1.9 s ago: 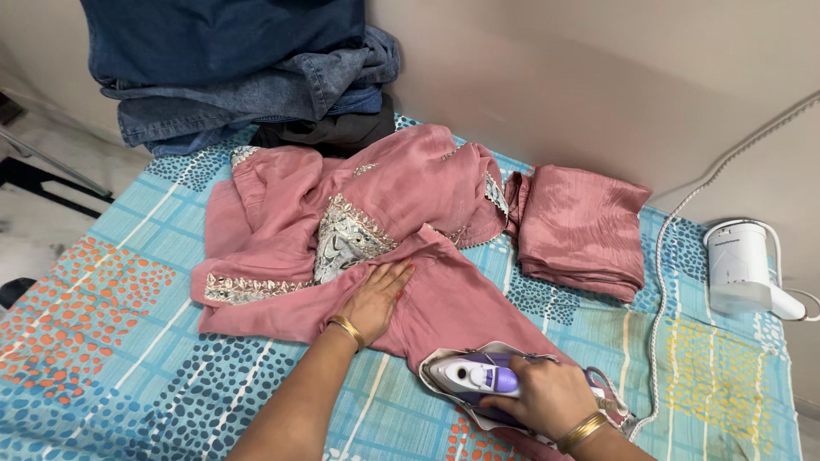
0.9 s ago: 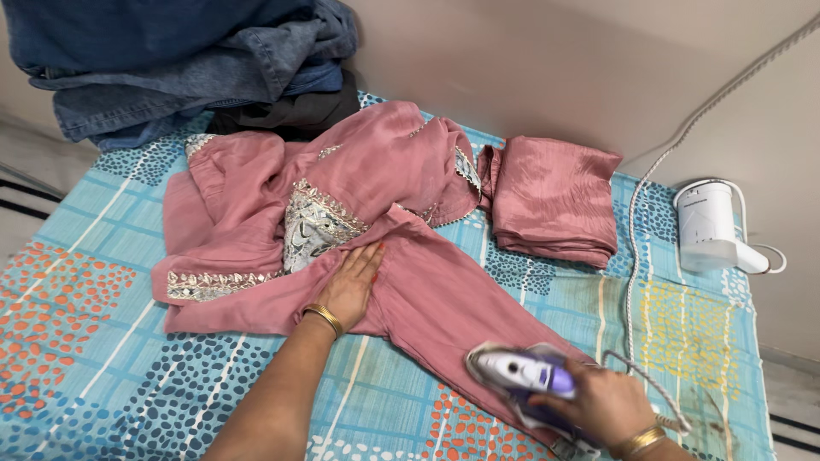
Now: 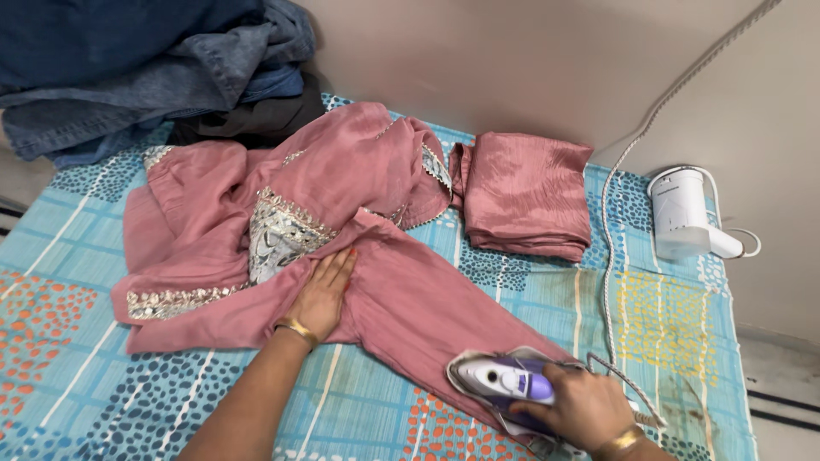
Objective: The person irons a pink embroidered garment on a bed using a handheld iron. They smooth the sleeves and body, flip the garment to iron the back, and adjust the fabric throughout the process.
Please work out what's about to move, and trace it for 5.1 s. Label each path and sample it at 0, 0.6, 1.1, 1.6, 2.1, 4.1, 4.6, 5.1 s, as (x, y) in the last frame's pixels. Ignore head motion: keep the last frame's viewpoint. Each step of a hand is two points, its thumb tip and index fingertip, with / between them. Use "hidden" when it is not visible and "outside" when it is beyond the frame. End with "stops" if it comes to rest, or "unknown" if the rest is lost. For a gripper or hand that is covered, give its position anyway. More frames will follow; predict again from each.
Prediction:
purple and white iron: (519, 391) (516, 363) (556, 346) (683, 355) (785, 302) (730, 336) stops
pink embroidered garment: (305, 234) (305, 234) (305, 234) (305, 234) (305, 234) (317, 232) (384, 180) (360, 255)
left hand: (337, 287)/(352, 251) (339, 284)/(352, 250) (412, 297)/(412, 263) (491, 340)/(465, 289) (487, 340)/(462, 289) (277, 238)/(282, 234) (362, 325)/(369, 322) (138, 321)/(153, 273)
right hand: (512, 406)/(539, 367) (496, 347)/(523, 317) (505, 333)/(545, 322) (611, 344)/(656, 352) (748, 318)/(756, 334) (361, 428)/(347, 404) (536, 326)/(508, 326) (467, 327)/(476, 330)

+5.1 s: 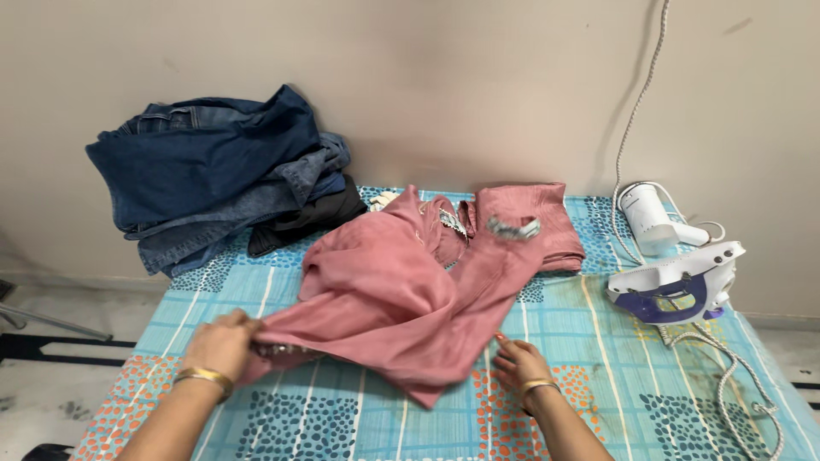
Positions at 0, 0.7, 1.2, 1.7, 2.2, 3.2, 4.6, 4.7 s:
pink embroidered garment: (404, 295) (382, 292) (392, 295) (372, 138) (409, 295) (408, 298) (413, 290) (413, 292)
left hand: (258, 364)/(263, 327) (419, 367)/(383, 329) (393, 338)/(388, 341) (256, 24)/(270, 9) (361, 356)/(373, 348) (443, 336)/(442, 313) (456, 348)/(479, 326) (455, 345)/(479, 323)
right hand: (500, 336)/(508, 342) (507, 265)/(502, 249) (582, 203)/(582, 214) (635, 125)/(632, 122) (631, 340)/(627, 337) (594, 367)/(593, 360) (620, 362)/(610, 366) (628, 367)/(613, 372)

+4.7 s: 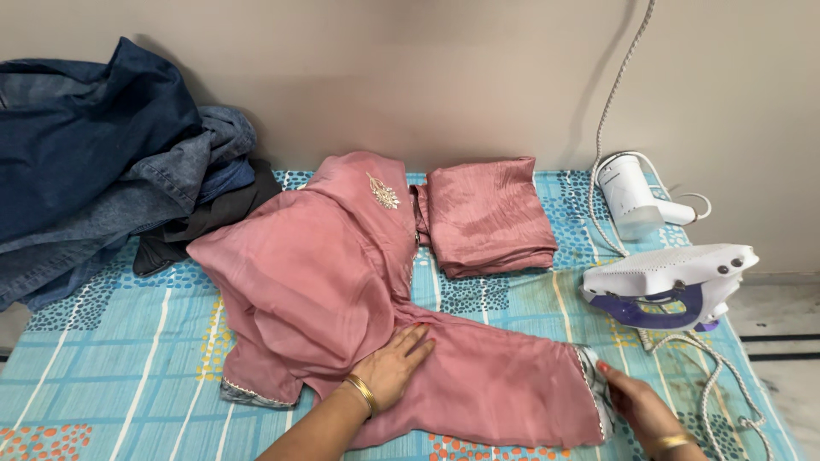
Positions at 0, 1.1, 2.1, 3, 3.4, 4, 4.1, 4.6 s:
purple and white iron: (668, 288) (668, 288) (669, 289) (530, 386) (508, 372) (452, 349) (477, 356) (541, 390)
left hand: (405, 370)/(433, 339) (424, 347)/(437, 312) (443, 409)/(453, 379) (422, 387)/(433, 360) (415, 389)/(423, 323) (359, 405)/(390, 309) stops
right hand: (605, 372)/(588, 374) (602, 374)/(620, 372) (662, 325)/(685, 318) (537, 387)/(577, 373) (515, 375)/(559, 362) (458, 349)/(496, 331) (481, 352)/(522, 340) (551, 389)/(589, 377)

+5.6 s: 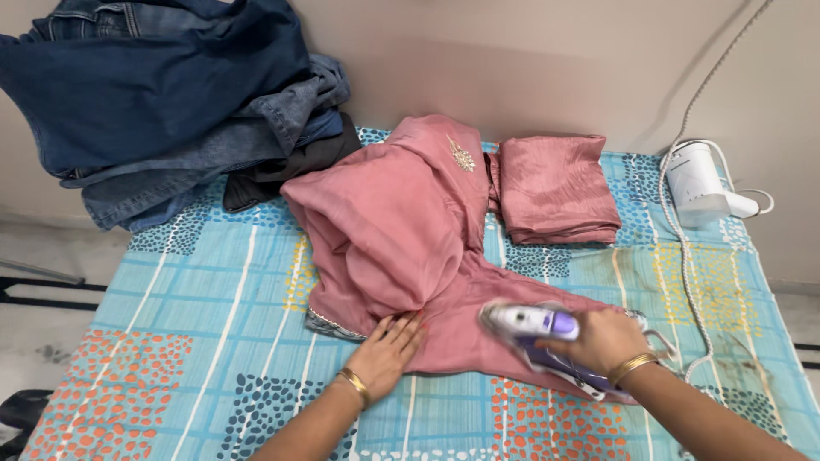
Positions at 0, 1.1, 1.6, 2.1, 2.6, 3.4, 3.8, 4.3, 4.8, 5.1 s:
purple and white iron: (545, 339) (513, 328) (552, 329) (579, 346) (817, 385) (646, 363) (646, 378) (626, 384) (655, 347) (702, 318)
left hand: (399, 360)/(423, 323) (386, 352)/(402, 319) (387, 353)/(403, 316) (387, 351)/(400, 312) (472, 353)/(477, 326) (461, 342)/(460, 303) (460, 338)/(462, 302) (458, 338)/(459, 300) (456, 341)/(455, 303) (455, 385)/(454, 324)
right hand: (538, 357)/(563, 337) (497, 335)/(538, 318) (531, 320)/(574, 321) (562, 332)/(603, 341) (788, 375)/outside (630, 344)/(670, 362) (639, 366)/(678, 386) (624, 381)/(661, 388) (642, 330)/(687, 345) (684, 299)/(727, 309)

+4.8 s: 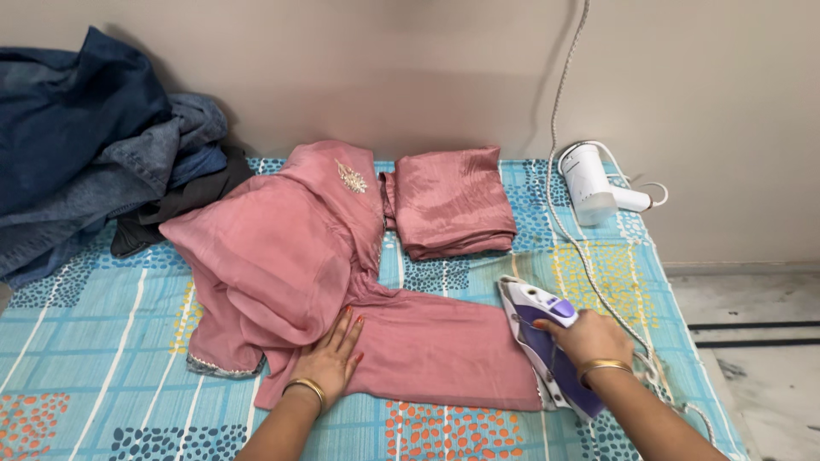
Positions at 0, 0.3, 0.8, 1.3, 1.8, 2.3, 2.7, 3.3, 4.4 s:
purple and white iron: (551, 342) (598, 307) (611, 303) stops
pink embroidered garment: (307, 279) (307, 279) (308, 270) (248, 323) (311, 301) (311, 292) (311, 296) (307, 299) (316, 290)
left hand: (361, 357)/(360, 319) (356, 403)/(353, 341) (296, 330)/(316, 306) (212, 354)/(215, 340) (386, 247)/(387, 245) (408, 325)/(421, 300) (402, 300)/(415, 278) (400, 271)/(404, 269) (415, 331)/(430, 302)
right hand: (534, 326)/(580, 336) (577, 291)/(620, 296) (496, 396)/(490, 345) (470, 405)/(459, 398) (557, 389)/(551, 381) (552, 379)/(553, 377) (571, 382)/(589, 382) (494, 397)/(496, 369) (503, 367)/(511, 336)

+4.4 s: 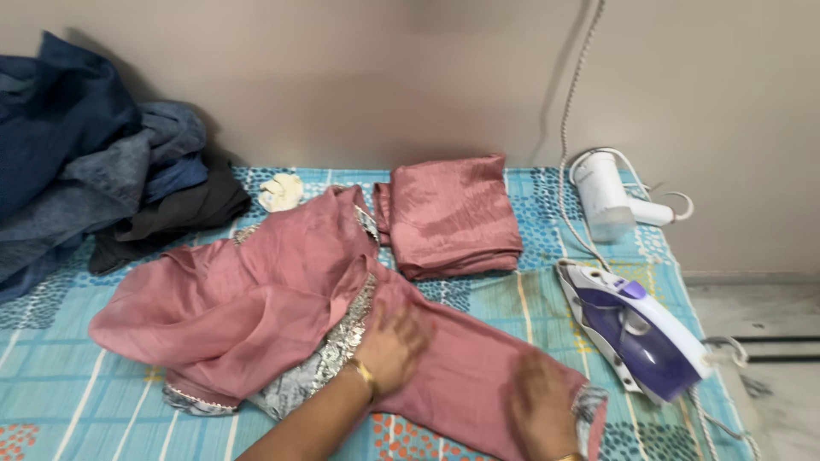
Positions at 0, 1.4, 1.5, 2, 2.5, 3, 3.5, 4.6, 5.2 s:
purple and white iron: (632, 330) (456, 355) (448, 340) (447, 371) (485, 401) (464, 377) (420, 337) (493, 401) (482, 417)
left hand: (412, 363)/(428, 331) (362, 313)/(373, 288) (363, 313)/(372, 290) (348, 338)/(354, 300) stops
right hand: (508, 403)/(517, 368) (445, 369)/(466, 329) (431, 349)/(458, 313) (431, 383)/(456, 343) (468, 407)/(505, 371) (445, 380)/(486, 358) (394, 322)/(439, 315) (480, 409)/(515, 377) (470, 441)/(501, 407)

